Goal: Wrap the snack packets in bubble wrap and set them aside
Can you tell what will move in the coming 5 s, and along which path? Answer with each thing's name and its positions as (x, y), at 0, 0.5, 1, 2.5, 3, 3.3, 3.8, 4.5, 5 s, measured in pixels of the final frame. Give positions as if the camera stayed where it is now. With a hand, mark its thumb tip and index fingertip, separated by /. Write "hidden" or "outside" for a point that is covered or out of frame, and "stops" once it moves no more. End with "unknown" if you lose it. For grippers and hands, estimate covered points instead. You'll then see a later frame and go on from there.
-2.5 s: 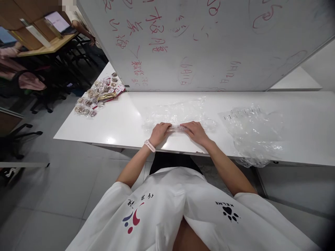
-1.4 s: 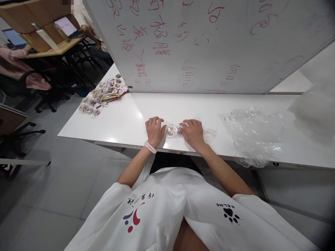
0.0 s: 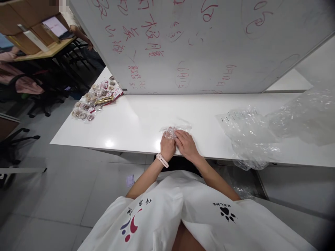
small snack bundle in clear wrap: (171, 133) (175, 133) (178, 125) hidden (275, 88) stops
clear air-column wrap with black marks: (242, 128) (242, 128) (242, 128) (242, 128) (214, 126) (188, 121) (191, 120) (173, 132) (172, 134)
clear crinkled wrap sheet: (255, 151) (255, 151) (255, 151) (255, 151) (228, 134) (205, 134) (200, 148) (213, 133) (249, 135)
left hand: (175, 138)/(178, 131) (173, 139)/(175, 129) (177, 120)/(171, 125) (162, 135)/(164, 133) (167, 137)/(168, 134) (168, 133)/(165, 127) (175, 126)/(174, 116) (155, 132)/(156, 130) (156, 134)/(150, 123)
right hand: (178, 138)/(173, 131) (179, 135)/(175, 133) (179, 127)/(181, 127) unknown

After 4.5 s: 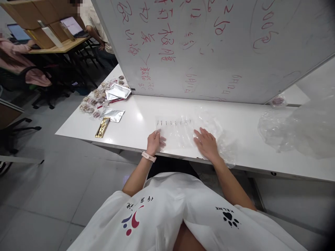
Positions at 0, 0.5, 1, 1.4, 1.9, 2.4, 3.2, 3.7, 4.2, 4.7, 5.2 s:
clear air-column wrap with black marks: (177, 134) (175, 135) (195, 135) stops
clear crinkled wrap sheet: (216, 138) (250, 143) stops
long gold stick packet: (103, 127) (103, 127) (103, 127) (105, 124) (117, 120) (132, 120) stops
red and gold stick packet: hidden hidden hidden hidden hidden hidden (117, 97) (124, 96) (126, 103) stops
left hand: (160, 131)/(161, 130) (161, 133)/(156, 122) (138, 125)/(128, 118) (110, 128)/(98, 125) (112, 123)/(116, 121) (128, 111)/(130, 110) (119, 102)/(106, 93) (120, 102)/(110, 92) (117, 96)/(110, 92) (116, 104)/(113, 101) (113, 107)/(107, 96)
right hand: (196, 139)/(194, 131) (186, 145)/(187, 133) (217, 143)/(238, 137) (186, 142)/(187, 133) (184, 143)/(185, 135) stops

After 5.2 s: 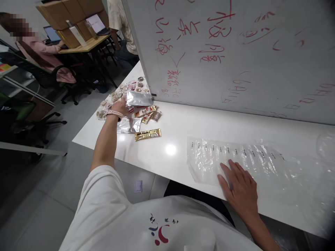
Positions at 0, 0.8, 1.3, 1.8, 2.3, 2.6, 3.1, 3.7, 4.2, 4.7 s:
clear air-column wrap with black marks: (233, 164) (233, 164) (223, 166) (239, 170) (238, 164) (240, 165) (235, 159) (214, 157) (213, 167) (206, 162)
pink and white snack packet: hidden (236, 168) (222, 167) (217, 167) (233, 172) (231, 174) (229, 176) (225, 179) (226, 179) (223, 183)
silver foil pouch: (139, 99) (146, 108) stops
left hand: (131, 114)/(125, 101) (228, 182)/(235, 167) (192, 167)/(184, 152) (219, 172)/(207, 150) (231, 179)/(237, 170) (231, 178)/(235, 173) (235, 175)/(234, 172) (226, 184)/(207, 153) (220, 192)/(199, 163) (229, 205)/(231, 178)
right hand: (222, 178)/(222, 165) (264, 191)/(260, 176) (286, 195)/(293, 185) (229, 179)/(219, 167) (236, 180)/(227, 170) (286, 200)/(281, 198) (257, 174)/(256, 169) (224, 188)/(219, 178) (250, 178)/(236, 172) (223, 183)/(216, 165)

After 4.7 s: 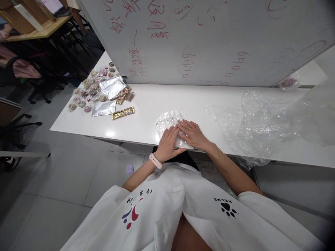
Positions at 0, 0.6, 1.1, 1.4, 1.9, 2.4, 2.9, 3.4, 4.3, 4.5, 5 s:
clear air-column wrap with black marks: (172, 128) (175, 136) (180, 138) (178, 141) (179, 147) (179, 135) (178, 137) (188, 123) (186, 136) (205, 131) outside
pink and white snack packet: (179, 136) (177, 140) (180, 138) (178, 141) (178, 145) (178, 137) (179, 138) (186, 126) (187, 132) (205, 130) outside
left hand: (182, 148)/(180, 129) (177, 148)/(172, 132) (177, 139)/(173, 130) (178, 139)/(176, 137) (169, 143)/(172, 137) (176, 134)/(171, 140) (177, 139)/(175, 134) (184, 133)/(181, 124) (189, 137)/(186, 127) (207, 136)/(202, 128) (171, 128)/(168, 121)
right hand: (180, 136)/(176, 125) (186, 146)/(178, 137) (189, 145)/(180, 138) (185, 149)/(177, 141) (183, 150)/(177, 146) (181, 135)/(184, 138) (180, 140)/(182, 136) (187, 132)/(187, 123) (202, 140)/(195, 140) (208, 138)/(207, 130) outside

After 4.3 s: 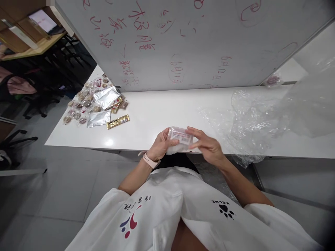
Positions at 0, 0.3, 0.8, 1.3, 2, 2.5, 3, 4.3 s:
clear air-column wrap with black marks: (180, 140) (198, 134) (322, 66) (283, 73) (275, 73) (273, 73) (279, 75) (279, 75)
pink and white snack packet: (181, 136) (198, 132) (327, 64) (284, 74) hidden hidden (280, 75) (280, 75)
clear crinkled wrap sheet: (238, 130) (238, 130) (238, 130) (238, 130) (238, 130) (238, 130) (238, 130) (195, 131)
left hand: (182, 141)/(179, 131) (199, 139)/(195, 131) (167, 133)/(163, 126) (166, 133)/(165, 126) (166, 133)/(166, 127) (166, 133)/(166, 127) (166, 133)/(166, 127) (166, 132)/(167, 134)
right hand: (195, 142)/(188, 143) (201, 140)/(200, 132) (333, 64)/(330, 66) (281, 70)/(283, 72) (276, 69)/(276, 70) (277, 70)/(270, 72) unknown

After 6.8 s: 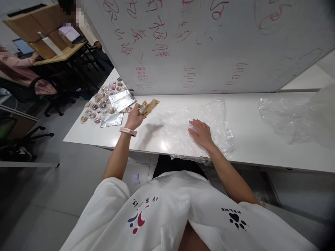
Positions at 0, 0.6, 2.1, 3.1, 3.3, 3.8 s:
clear crinkled wrap sheet: (188, 128) (188, 128) (198, 120) (197, 120) (196, 121) (194, 127)
long gold stick packet: (149, 108) (198, 127) (193, 128) (194, 128) (193, 129) (193, 132)
red and gold stick packet: (143, 107) (197, 135) (192, 132) (193, 131) (192, 131) (193, 134)
left hand: (144, 115)/(143, 109) (199, 136)/(194, 125) (176, 123)/(176, 120) (188, 130)/(190, 127) (185, 131)/(187, 125) (187, 130)/(185, 131)
right hand: (190, 129)/(189, 122) (211, 119)/(202, 119) (232, 119)/(228, 116) (201, 126)/(196, 127) (199, 134)/(196, 126) (201, 129)/(202, 125)

